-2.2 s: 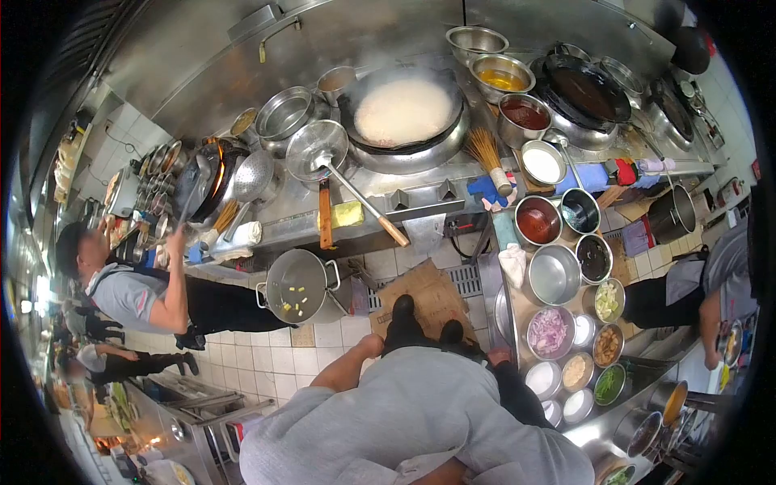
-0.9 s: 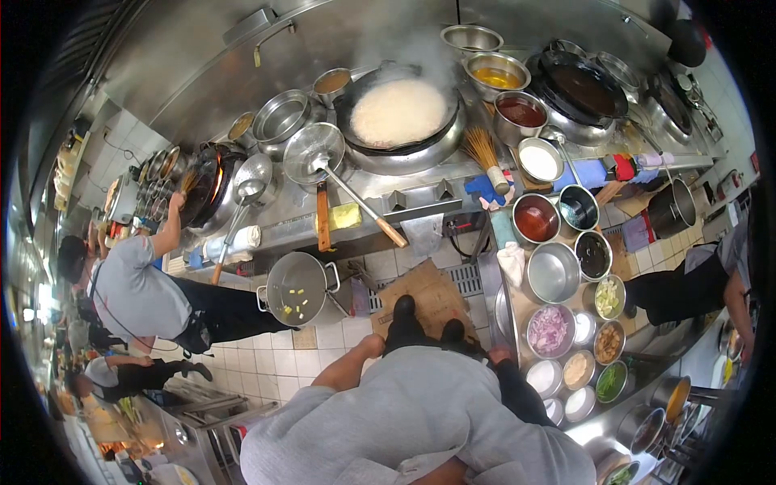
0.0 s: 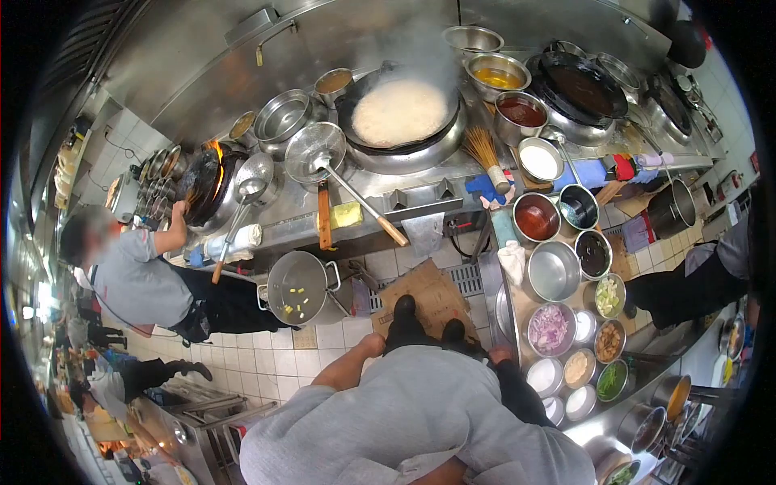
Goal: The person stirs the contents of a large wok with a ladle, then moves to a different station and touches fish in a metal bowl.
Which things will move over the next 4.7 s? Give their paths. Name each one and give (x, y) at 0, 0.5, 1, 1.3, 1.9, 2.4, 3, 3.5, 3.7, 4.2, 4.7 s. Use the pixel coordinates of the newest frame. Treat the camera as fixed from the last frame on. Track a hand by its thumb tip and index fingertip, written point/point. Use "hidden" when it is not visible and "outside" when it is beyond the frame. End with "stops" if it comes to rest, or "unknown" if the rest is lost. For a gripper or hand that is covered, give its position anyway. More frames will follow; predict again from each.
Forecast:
long metal ladle with wooden handle: (353, 195) (353, 195) (353, 195) (353, 195) (353, 195) (353, 195) (353, 195) (353, 195) (353, 195) (348, 190) (333, 173)
left hand: (381, 347)/(378, 348) (381, 349)/(378, 348) (381, 349)/(378, 349) (381, 349)/(378, 349) (382, 348)/(378, 348) (382, 347)/(379, 348) (384, 345)/(380, 346) (380, 345)/(379, 344) (378, 344)/(377, 343) (359, 344)/(357, 344) (352, 336)/(351, 333)
right hand: (489, 350)/(490, 350) (489, 351)/(489, 352) (488, 351)/(489, 352) (487, 352)/(488, 352) (486, 353)/(489, 352) (487, 353)/(490, 353) (488, 353)/(490, 354) (486, 346)/(488, 348) (477, 328)/(479, 330) (381, 233)/(391, 224) (359, 212)/(366, 206)

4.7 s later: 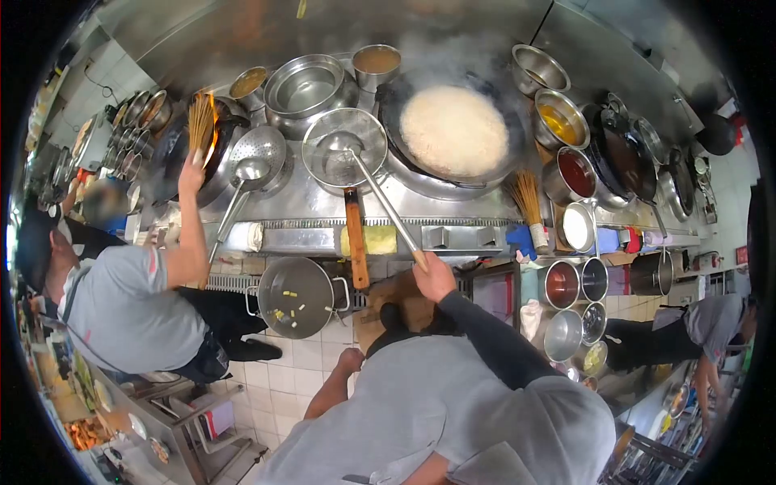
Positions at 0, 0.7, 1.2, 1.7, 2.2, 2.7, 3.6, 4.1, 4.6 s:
long metal ladle with wooden handle: (377, 192) (505, 128) (497, 152) (493, 172) (517, 184) (535, 203) (481, 162) (488, 144) (506, 170)
left hand: (362, 364)/(360, 360) (387, 339)/(384, 346) (385, 338)/(384, 344) (378, 341)/(378, 345) stops
right hand: (420, 267)/(427, 260) (530, 180)/(534, 163) (519, 194)/(519, 180) (519, 234)/(523, 217) (550, 262)/(555, 234) (595, 273)/(592, 243) (514, 212)/(515, 189) (510, 192)/(514, 172) (527, 227)/(533, 205)

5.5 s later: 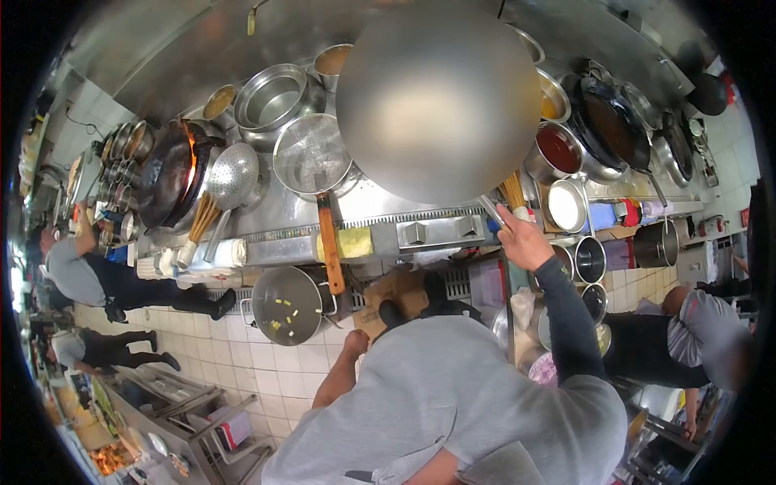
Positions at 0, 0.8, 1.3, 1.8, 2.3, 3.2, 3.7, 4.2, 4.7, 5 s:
long metal ladle with wooden handle: (487, 205) (470, 150) (481, 159) (480, 183) (453, 160) (470, 141) (480, 177) (495, 159) (525, 172) (515, 185)
left hand: (366, 341)/(365, 340) (373, 332)/(373, 336) (368, 336)/(368, 340) (363, 339)/(363, 339) (365, 340)/(365, 338) (368, 331)/(367, 335) (367, 334)/(366, 337) (371, 329)/(370, 329) (373, 323)/(373, 323) (372, 310)/(372, 310)
right hand: (507, 235)/(507, 207) (488, 179)/(488, 156) (510, 216)/(513, 191) (520, 247)/(523, 221) (491, 212)/(491, 187) (501, 203)/(501, 173) (512, 242)/(516, 215) (527, 232)/(533, 205) (525, 239)/(538, 221) (507, 238)/(522, 223)

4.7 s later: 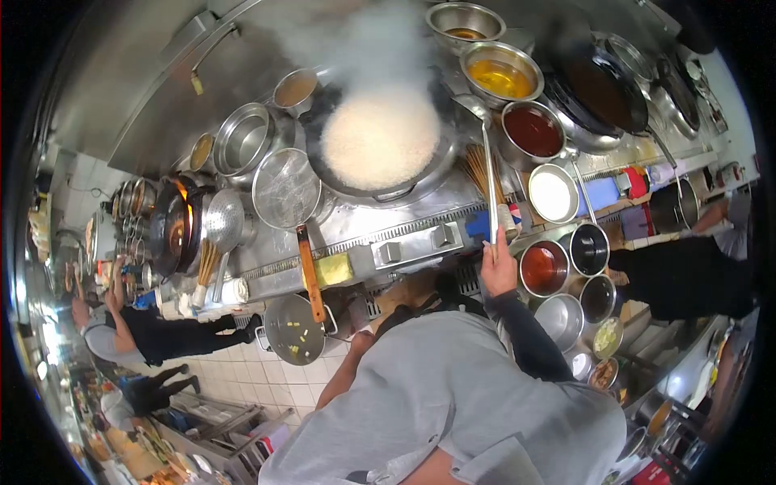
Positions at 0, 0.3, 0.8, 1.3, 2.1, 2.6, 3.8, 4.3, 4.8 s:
long metal ladle with wooden handle: (490, 170) (486, 184) (482, 208) stops
left hand: (370, 339)/(371, 339) (365, 328)/(366, 327) (373, 336)/(372, 336) (393, 352)/(392, 351) (442, 391)/(439, 386) (436, 376)/(433, 369) (418, 377)/(413, 374) (427, 383)/(423, 379) (432, 402)/(425, 396)
right hand: (491, 251)/(504, 228) (478, 247)/(494, 228) (482, 381)/(484, 377) outside outside outside outside outside outside

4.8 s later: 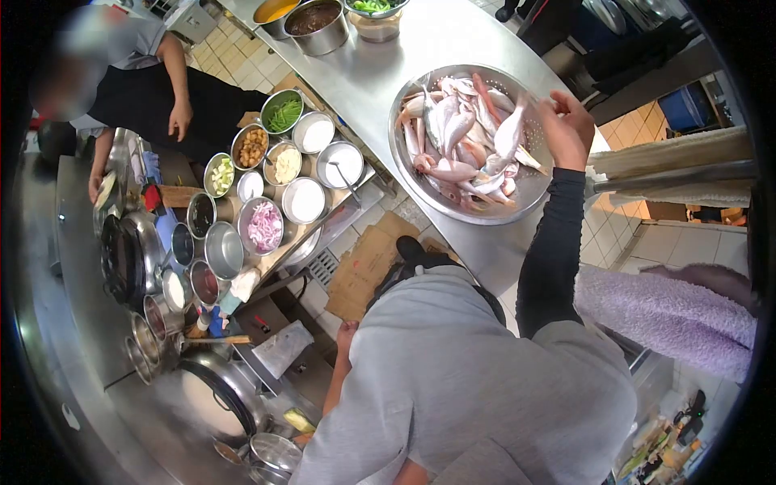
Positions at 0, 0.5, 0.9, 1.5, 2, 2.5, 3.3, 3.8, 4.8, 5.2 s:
plump pink fish: (452, 170) (452, 170) (452, 170) (453, 170) (463, 181) (471, 187) (490, 190) stops
right hand: (548, 103)/(552, 103) (511, 156)/(510, 153) (489, 174)/(490, 170) (486, 182)/(493, 177) (497, 192)/(505, 190) (475, 162)/(492, 163) (533, 141)/(539, 147) (487, 145)/(498, 147) (403, 240)/(408, 237) (404, 234)/(414, 232)

